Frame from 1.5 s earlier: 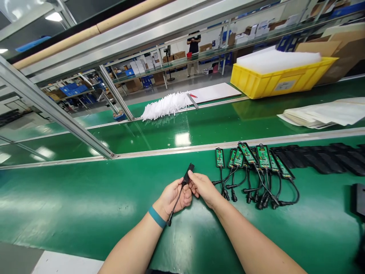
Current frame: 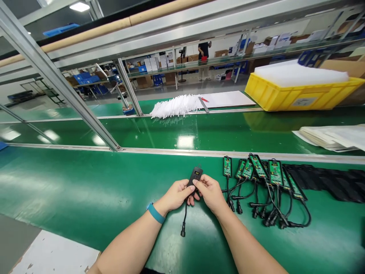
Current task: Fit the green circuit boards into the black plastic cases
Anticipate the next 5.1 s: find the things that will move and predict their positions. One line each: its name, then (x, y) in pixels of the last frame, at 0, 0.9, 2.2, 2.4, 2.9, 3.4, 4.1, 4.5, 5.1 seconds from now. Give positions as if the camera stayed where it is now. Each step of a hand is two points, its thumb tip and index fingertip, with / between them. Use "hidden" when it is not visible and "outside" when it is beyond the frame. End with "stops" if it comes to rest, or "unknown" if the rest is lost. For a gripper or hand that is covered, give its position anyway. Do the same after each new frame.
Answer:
left hand: (196, 186)/(197, 191) (196, 187)/(197, 193) (197, 189)/(197, 194) (195, 188)/(197, 195) (183, 173)/(191, 181) (187, 176)/(191, 181) (188, 177)/(192, 183) (189, 178)/(191, 182) (190, 179)/(192, 186)
right hand: (194, 179)/(197, 184) (194, 180)/(196, 185) (194, 182)/(197, 185) (196, 181)/(198, 184) (201, 176)/(200, 178) (199, 176)/(197, 181) (199, 177)/(196, 181) (197, 178)/(197, 184) (195, 179)/(192, 180)

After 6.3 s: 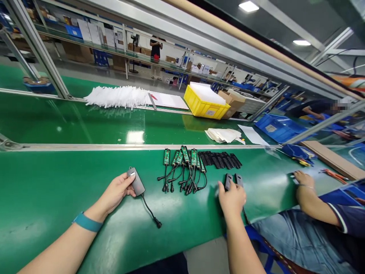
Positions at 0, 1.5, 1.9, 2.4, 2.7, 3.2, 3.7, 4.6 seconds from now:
black cased unit with cable: (136, 182) (131, 181) (144, 192) (179, 194) (196, 196) (253, 191) (271, 194) (268, 185)
left hand: (136, 176)/(138, 180) (137, 177)/(138, 176) (145, 189)/(148, 185) (144, 185)/(146, 187) (144, 185)/(144, 186) (146, 188)/(146, 187) (166, 167)/(169, 158) (166, 165)/(166, 155)
right hand: (218, 181)/(226, 179) (210, 184)/(216, 178) (143, 202)/(143, 194) (176, 191)/(175, 198) (190, 190)/(188, 195) (244, 188)/(242, 193) (263, 193)/(261, 194) (258, 183)/(263, 186)

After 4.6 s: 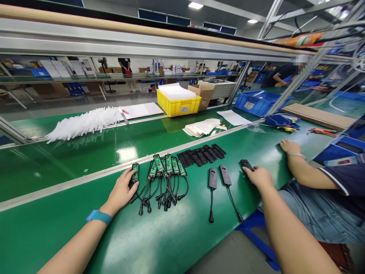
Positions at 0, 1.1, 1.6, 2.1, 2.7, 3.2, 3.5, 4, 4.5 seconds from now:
black cased unit with cable: (248, 168) (241, 172) (241, 172) (241, 172) (241, 172) (241, 172) (241, 172) hidden hidden
green circuit board in black shell with cable: (135, 173) (119, 175) (108, 183) stops
green circuit board in black shell with cable: (159, 163) (159, 163) (159, 163) (159, 163) (142, 181) (139, 178) (128, 177) (102, 227) (107, 270)
black plastic case cover: hidden hidden hidden (196, 156) (191, 185) (185, 222) (165, 235) (133, 235) (120, 240)
left hand: (137, 182)/(137, 171) (122, 180)/(117, 170) (109, 189)/(105, 179) (108, 190)/(105, 180) (141, 185)/(136, 176) (146, 184)/(145, 178) (132, 187)/(134, 178) (87, 256)/(90, 219) outside
right hand: (243, 168)/(249, 169) (207, 163)/(209, 160) (194, 159)/(198, 156) (195, 161)/(199, 157) (194, 190)/(196, 184) (190, 227)/(190, 219) (169, 241)/(168, 232) (130, 247)/(134, 232) (100, 261)/outside

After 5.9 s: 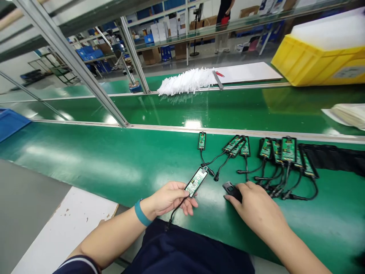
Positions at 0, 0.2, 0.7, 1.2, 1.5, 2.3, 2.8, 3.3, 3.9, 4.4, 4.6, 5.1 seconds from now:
green circuit board in black shell with cable: (195, 183) (193, 179) (185, 173) (179, 162) (188, 167) (190, 166) (189, 170) (186, 171) (188, 170) (193, 172) (189, 173) (191, 162)
black plastic case cover: (233, 192) (233, 189) (219, 186) (192, 171) (193, 171) (192, 168) (190, 172) (186, 173) (188, 171) (194, 174) (190, 174) (192, 163)
left hand: (190, 192)/(194, 196) (190, 191)/(193, 193) (179, 172)/(187, 177) (181, 167)/(181, 165) (187, 172)/(190, 165) (187, 172)/(190, 162) (189, 174)/(187, 174) (182, 175)/(181, 174) (188, 171)/(185, 175) (189, 166)/(196, 181) (196, 184)/(194, 174) (188, 169)/(189, 173)
right hand: (229, 194)/(237, 194) (230, 193)/(236, 192) (209, 179)/(214, 175) (195, 162)/(197, 159) (199, 164)/(197, 160) (198, 165)/(199, 159) (197, 164)/(196, 164) (193, 168)/(191, 165) (193, 163)/(193, 159) (199, 160)/(194, 166) (198, 160)/(195, 166) (202, 162)/(198, 167)

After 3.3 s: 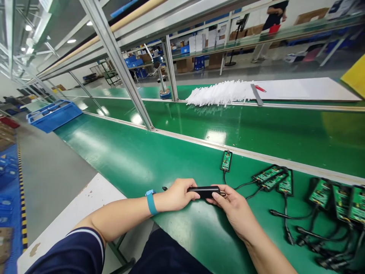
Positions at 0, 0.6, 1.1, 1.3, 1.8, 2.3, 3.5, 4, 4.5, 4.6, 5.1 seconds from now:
green circuit board in black shell with cable: (226, 161) (226, 161) (226, 161) (226, 161) (226, 161) (226, 161) (201, 166) (203, 171) (202, 173) (202, 174) (190, 175)
green circuit board in black shell with cable: (204, 192) (206, 191) (213, 197) (208, 197) (212, 185) hidden hidden hidden hidden hidden hidden
black plastic case cover: (204, 195) (207, 194) (213, 199) (209, 199) (213, 187) hidden hidden hidden hidden hidden hidden
black plastic case cover: hidden hidden hidden hidden hidden hidden outside outside (266, 202) (249, 197) (209, 212)
left hand: (199, 195)/(197, 194) (207, 194)/(201, 197) (209, 189)/(214, 209) (215, 214)/(213, 200) (207, 192)/(207, 196) (227, 176)/(222, 167) (207, 169)/(200, 161) (202, 175)/(203, 168) (202, 182)/(204, 177) (201, 182)/(202, 177) (189, 185)/(192, 182)
right hand: (213, 192)/(210, 187) (214, 186)/(214, 180) (221, 185)/(214, 189) (221, 185)/(215, 190) (226, 189)/(219, 193) unknown

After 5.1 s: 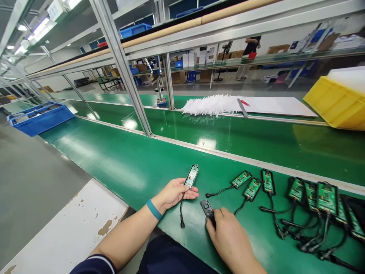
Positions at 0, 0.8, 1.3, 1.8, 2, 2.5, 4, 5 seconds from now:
green circuit board in black shell with cable: (191, 177) (196, 184) (199, 184) (202, 184) (204, 184) (211, 194) (207, 195) (215, 202)
black plastic case cover: (209, 212) (207, 206) (219, 214) (212, 203) (209, 201) (213, 198) (206, 199) (212, 203)
left hand: (191, 187)/(192, 184) (194, 190)/(194, 185) (194, 190)/(197, 188) (198, 192)/(200, 188) (199, 188)/(200, 187) (204, 200)/(210, 191) (201, 197)/(202, 198) (207, 207)/(202, 210)
right hand: (211, 219)/(213, 222) (209, 212)/(210, 206) (210, 203)/(210, 196) (218, 192)/(217, 190) (219, 193)/(216, 190) (220, 195)/(217, 189) (215, 198)/(211, 192) (219, 198)/(218, 192)

